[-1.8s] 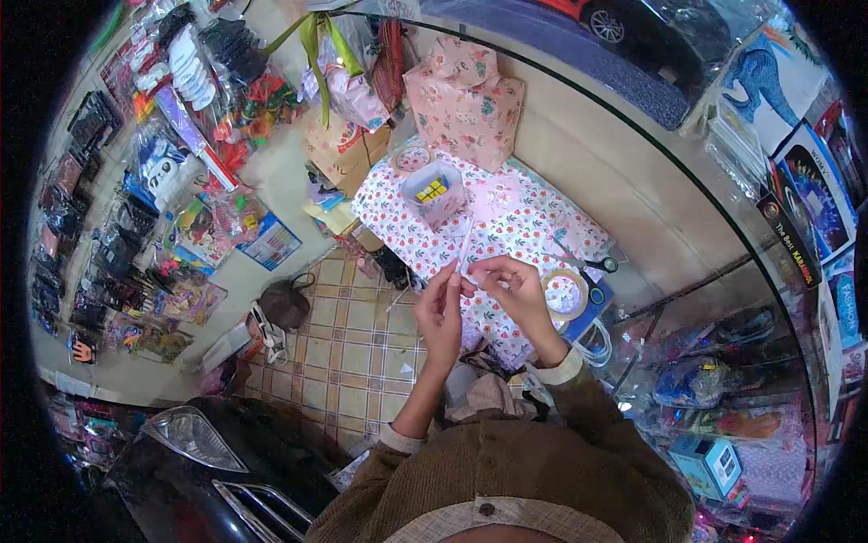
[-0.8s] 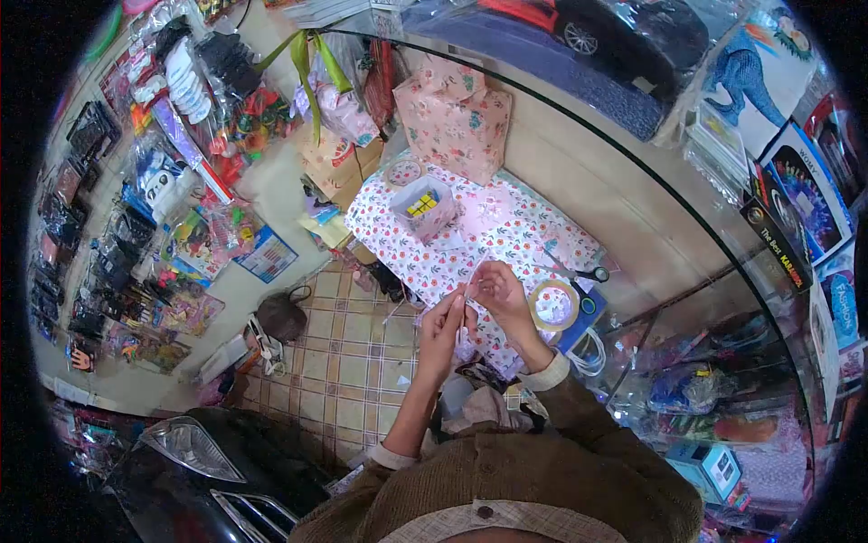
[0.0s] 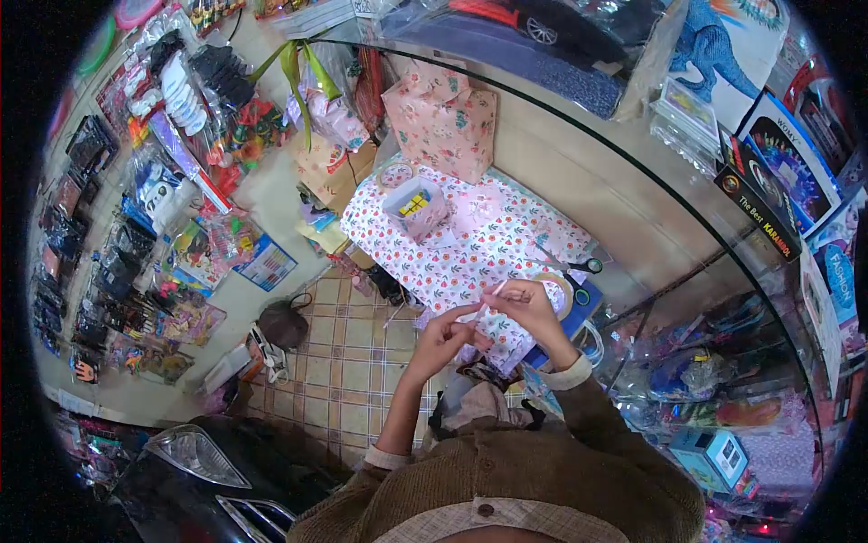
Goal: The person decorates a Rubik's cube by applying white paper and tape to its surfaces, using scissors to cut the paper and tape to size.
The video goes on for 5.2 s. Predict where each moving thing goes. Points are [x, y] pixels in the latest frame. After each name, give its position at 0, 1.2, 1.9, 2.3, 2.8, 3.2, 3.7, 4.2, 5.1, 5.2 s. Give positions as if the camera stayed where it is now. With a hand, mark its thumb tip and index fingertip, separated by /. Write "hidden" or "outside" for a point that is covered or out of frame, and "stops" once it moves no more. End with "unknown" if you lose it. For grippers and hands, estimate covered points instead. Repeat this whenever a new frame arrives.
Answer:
thin pink paper strip: [484, 307] [487, 362] [442, 293] [415, 249] [417, 227] [407, 213] [394, 201] [397, 184] stops
left hand: [472, 326]/[480, 304] [483, 367]/[487, 357] [430, 310]/[427, 293] [407, 263]/[407, 252] [411, 238]/[410, 229] [403, 226]/[402, 218] [389, 205]/[388, 201] [388, 206]/[388, 192] [390, 202]/[402, 192] [389, 200]/[401, 190]
right hand: [487, 302]/[485, 299] [487, 321]/[484, 320] [457, 299]/[455, 288] [428, 258]/[423, 247] [425, 231]/[426, 226] [414, 214]/[414, 210] [403, 208]/[402, 201] [411, 188]/[410, 178] [414, 183]/[418, 181] [417, 180]/[422, 179]

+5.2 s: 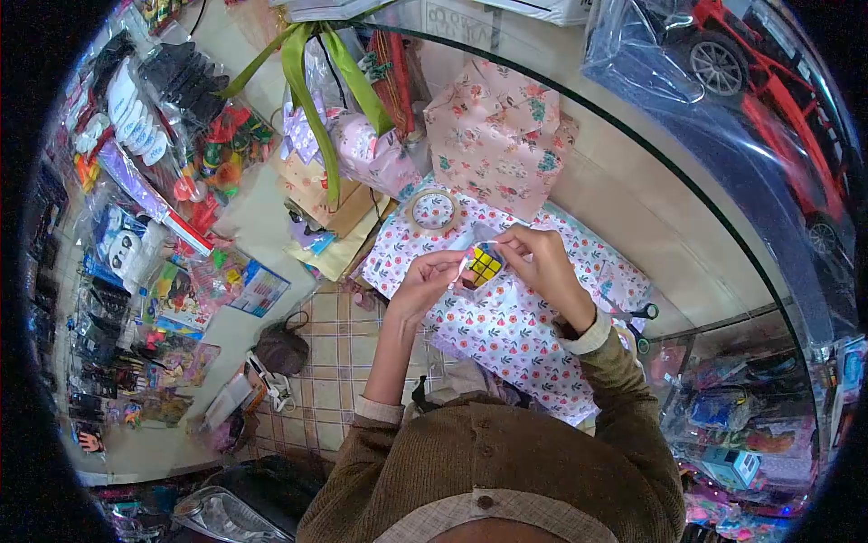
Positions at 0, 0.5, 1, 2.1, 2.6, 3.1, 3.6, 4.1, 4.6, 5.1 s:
thin pink paper strip: [471, 250] [482, 254] [472, 265] [470, 289] [471, 285] [474, 285] [469, 287] [463, 290] [467, 290] [472, 292]
left hand: [458, 272]/[469, 253] [447, 274]/[471, 275] [435, 282]/[453, 271] [459, 302]/[465, 282] [463, 299]/[468, 287] [469, 297]/[471, 282] [459, 307]/[466, 287] [456, 298]/[457, 283] [460, 300]/[461, 292] [463, 303]/[467, 290]
right hand: [498, 248]/[502, 244] [506, 262]/[510, 259] [499, 284]/[504, 280] [484, 306]/[475, 287] [481, 294]/[480, 285] [485, 293]/[482, 283] [479, 293]/[476, 285] [476, 300]/[471, 287] [478, 301]/[473, 286] [479, 300]/[480, 295]

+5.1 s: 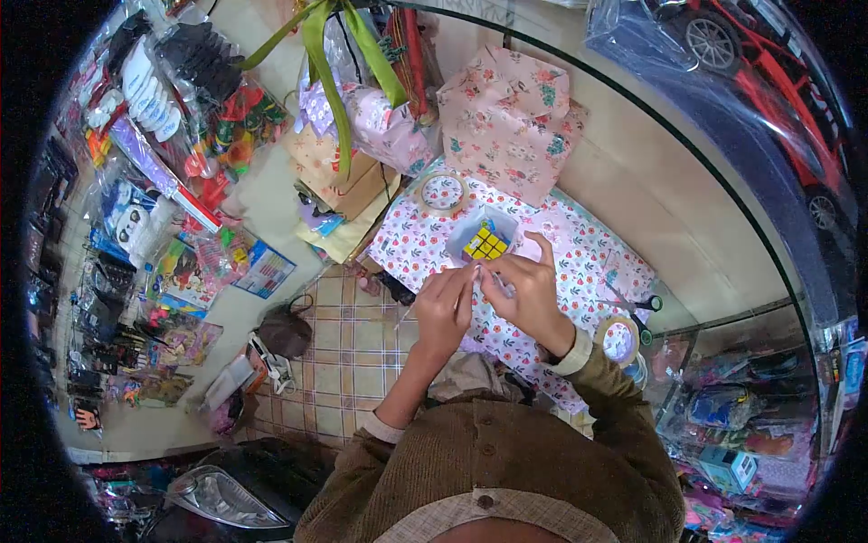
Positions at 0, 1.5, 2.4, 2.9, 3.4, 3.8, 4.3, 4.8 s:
thin pink paper strip: [477, 267] [458, 265] [468, 262] [457, 266] [459, 259] [455, 263] [451, 263] [473, 262]
left hand: [468, 279]/[473, 266] [453, 276]/[451, 270] [457, 279]/[461, 259] [455, 272]/[454, 256] [453, 269]/[452, 256] [452, 279]/[451, 266] [447, 274]/[446, 257] [454, 278]/[465, 266]
right hand: [484, 275]/[486, 271] [465, 268]/[470, 267] [484, 268]/[481, 262] [474, 277]/[465, 258] [472, 266]/[469, 255] [466, 268]/[466, 262] [469, 262]/[464, 251] [487, 270]/[483, 254]

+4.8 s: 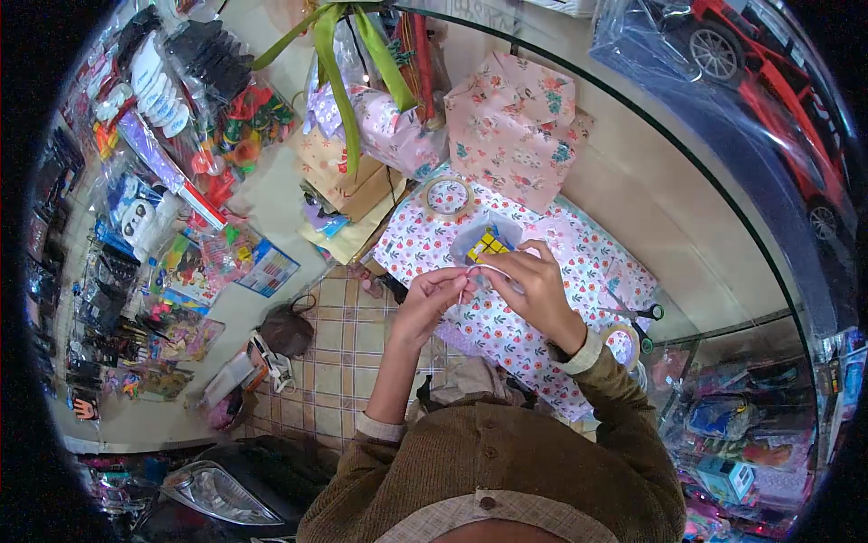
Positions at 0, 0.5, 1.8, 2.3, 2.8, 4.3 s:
thin pink paper strip: [476, 267] [481, 264] [493, 220] [491, 225] [496, 225] [507, 234]
left hand: [457, 282]/[468, 271] [470, 283]/[469, 263] [482, 250]/[481, 221] [482, 255]/[480, 230] [485, 254]/[483, 229] [498, 265]/[493, 250]
right hand: [490, 275]/[486, 259] [491, 272]/[492, 264] [513, 233]/[502, 220] [512, 236]/[501, 224] [517, 239]/[507, 225] [522, 236]/[521, 229]

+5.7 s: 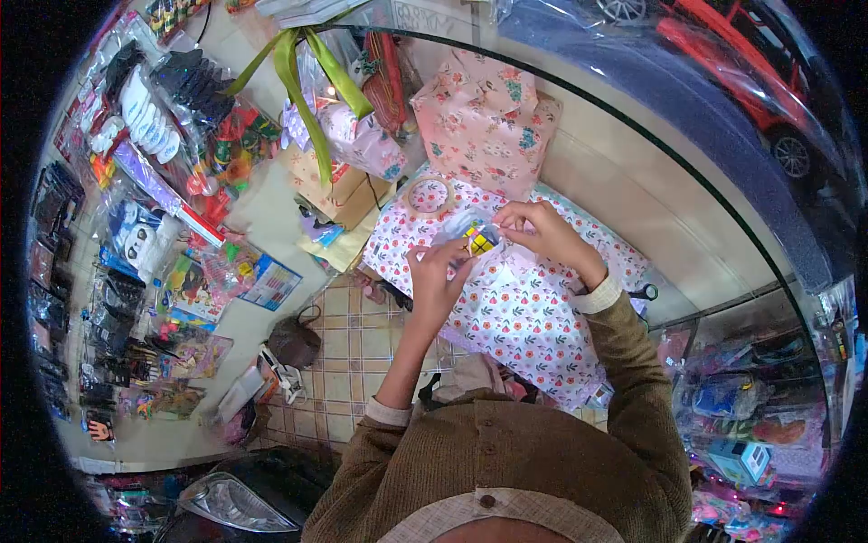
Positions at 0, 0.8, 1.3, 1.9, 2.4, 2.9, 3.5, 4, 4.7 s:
left hand: [474, 264]/[469, 239] [458, 266]/[440, 226] [458, 266]/[443, 236] [457, 265]/[448, 238] [459, 268]/[453, 239] [455, 265]/[456, 252] [455, 261]/[455, 252] [464, 277]/[461, 263] [470, 268]/[453, 221]
right hand: [502, 235]/[496, 224] [502, 250]/[502, 240] [494, 249]/[494, 244] stops

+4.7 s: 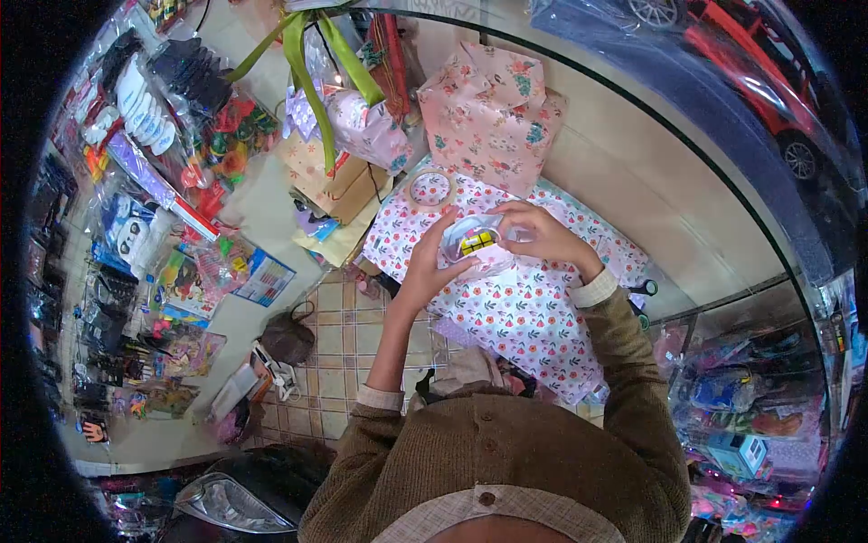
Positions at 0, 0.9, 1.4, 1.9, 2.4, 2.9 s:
thin pink paper strip: [476, 227] [477, 226] [481, 229] [482, 236] [484, 245] [484, 245]
left hand: [476, 262]/[459, 214] [474, 268]/[456, 226] [468, 267]/[465, 247] [469, 266]/[467, 253] [468, 270]/[467, 259] [469, 271]/[467, 262]

